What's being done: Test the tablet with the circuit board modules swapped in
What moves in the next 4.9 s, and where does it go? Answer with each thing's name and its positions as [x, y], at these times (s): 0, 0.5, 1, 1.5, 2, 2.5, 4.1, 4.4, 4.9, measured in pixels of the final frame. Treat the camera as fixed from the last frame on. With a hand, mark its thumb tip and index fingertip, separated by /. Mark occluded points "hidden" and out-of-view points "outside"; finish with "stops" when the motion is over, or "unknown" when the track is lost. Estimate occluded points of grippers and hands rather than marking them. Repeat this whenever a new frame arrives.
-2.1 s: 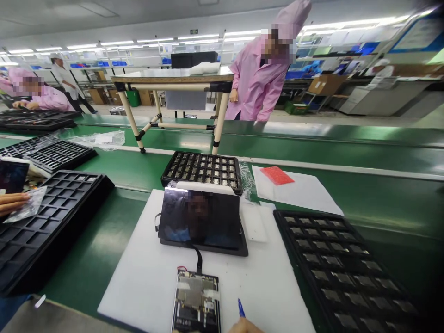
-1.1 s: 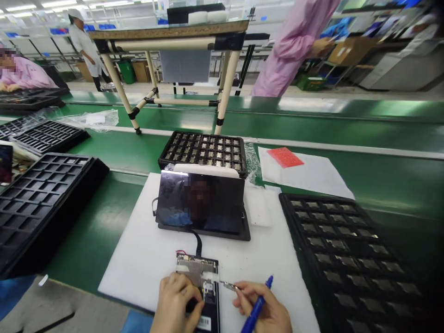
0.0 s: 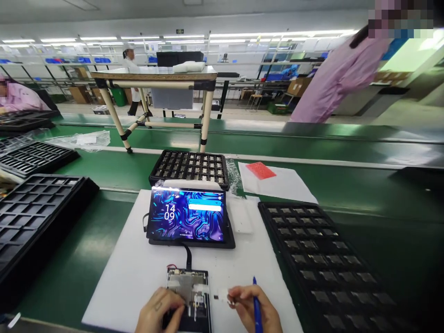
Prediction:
blue pen: [257, 306] [230, 298] [230, 296] [229, 297] [230, 294] [230, 290] [246, 269] [199, 240] [209, 240]
small circuit board module: [223, 297] [214, 276] [214, 280] [213, 282] [213, 281] [213, 279] stops
left hand: [178, 303]/[182, 311] [193, 292]/[203, 283] [198, 298]/[203, 285] [198, 295]/[204, 280] [199, 296]/[205, 281] [203, 298]/[207, 281] [130, 192]/[136, 190] [136, 192]/[141, 191] [136, 191]/[143, 192]
right hand: [234, 293]/[240, 298] [218, 280]/[223, 282] [219, 282]/[222, 285] [218, 282]/[222, 285] [218, 281]/[221, 285] [218, 280]/[220, 285] [228, 253]/[221, 254] [205, 216]/[196, 205] [212, 222]/[205, 207]

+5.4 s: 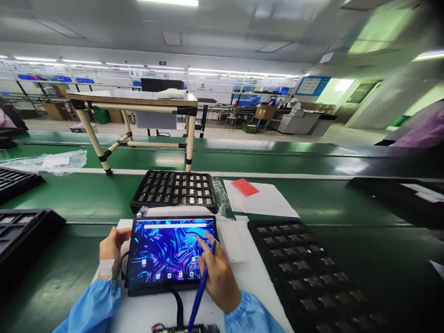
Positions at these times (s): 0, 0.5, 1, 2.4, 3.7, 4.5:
blue pen: [202, 286] [219, 275] [222, 260] [201, 264] [212, 256] [224, 270]
left hand: [118, 227]/[127, 232] [120, 227]/[128, 232] [131, 230]/[130, 220] [135, 232]/[133, 221] [137, 232]/[132, 218] [172, 329]/[183, 327]
right hand: [204, 255]/[194, 238] [216, 249]/[217, 259] [217, 239]/[223, 244] [191, 263]/[201, 256] [206, 244]/[216, 246] [219, 240]/[214, 232]

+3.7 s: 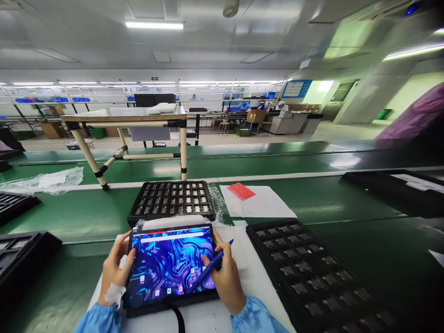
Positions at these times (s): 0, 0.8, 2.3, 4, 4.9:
blue pen: [210, 266] [223, 280] outside hidden outside
left hand: [134, 247]/[129, 233] outside outside unknown
right hand: [204, 254]/[214, 255] [216, 249]/[211, 240] outside unknown

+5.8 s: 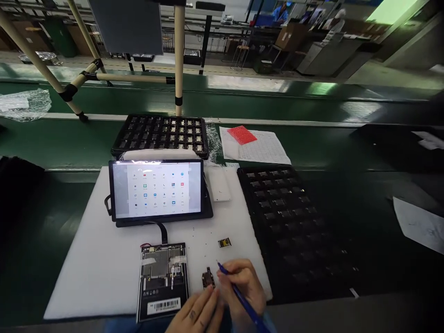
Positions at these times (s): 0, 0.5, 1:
blue pen: [242, 298] [247, 298] [270, 296]
right hand: [228, 271]/[229, 285] [218, 263]/[227, 286] [257, 266]/[242, 270]

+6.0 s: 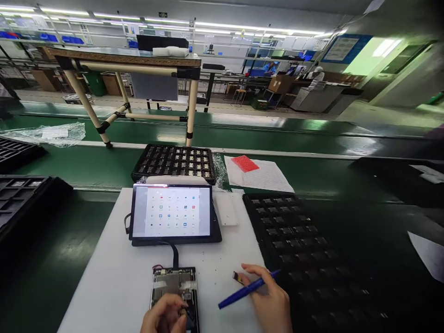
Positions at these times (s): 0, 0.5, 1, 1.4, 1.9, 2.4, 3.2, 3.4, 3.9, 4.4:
blue pen: [248, 290] [246, 292] [237, 305] [228, 317] [230, 322] [234, 324] [238, 331] [237, 332] [233, 332] [235, 325]
small black and yellow SIM tray: [239, 277] [239, 279] [223, 301] [204, 325] [204, 328] hidden hidden hidden hidden [205, 315]
small circuit board module: hidden hidden [194, 317] [194, 319] [195, 321] [199, 321] [201, 324] [202, 324] [201, 324] [194, 307]
right hand: [238, 273]/[241, 271] [236, 277]/[245, 285] unknown

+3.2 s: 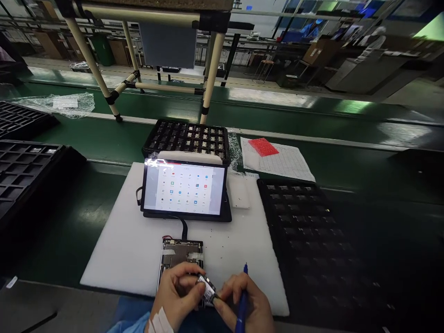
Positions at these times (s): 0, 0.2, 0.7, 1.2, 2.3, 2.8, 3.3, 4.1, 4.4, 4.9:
blue pen: [243, 299] [242, 300] [237, 299] [239, 293] [242, 292] [265, 273] [256, 279] [240, 289] [240, 281] [240, 276]
small circuit board module: [207, 289] [208, 289] [207, 288] [201, 274] [207, 282] [234, 258] [225, 262] [209, 268] [215, 261] [219, 255]
left hand: [210, 282]/[205, 277] [214, 286]/[206, 280] [208, 289]/[205, 285] [201, 271]/[197, 267] [213, 283]/[211, 282] [156, 221]/[159, 203] [149, 206]/[147, 190] [201, 266]/[206, 264] [187, 258]/[195, 249] [158, 184]/[160, 168]
right hand: [213, 297]/[233, 303] [211, 294]/[232, 302] [209, 294]/[226, 297] [216, 281]/[229, 292] [212, 282]/[233, 293] [241, 261]/[254, 275] unknown

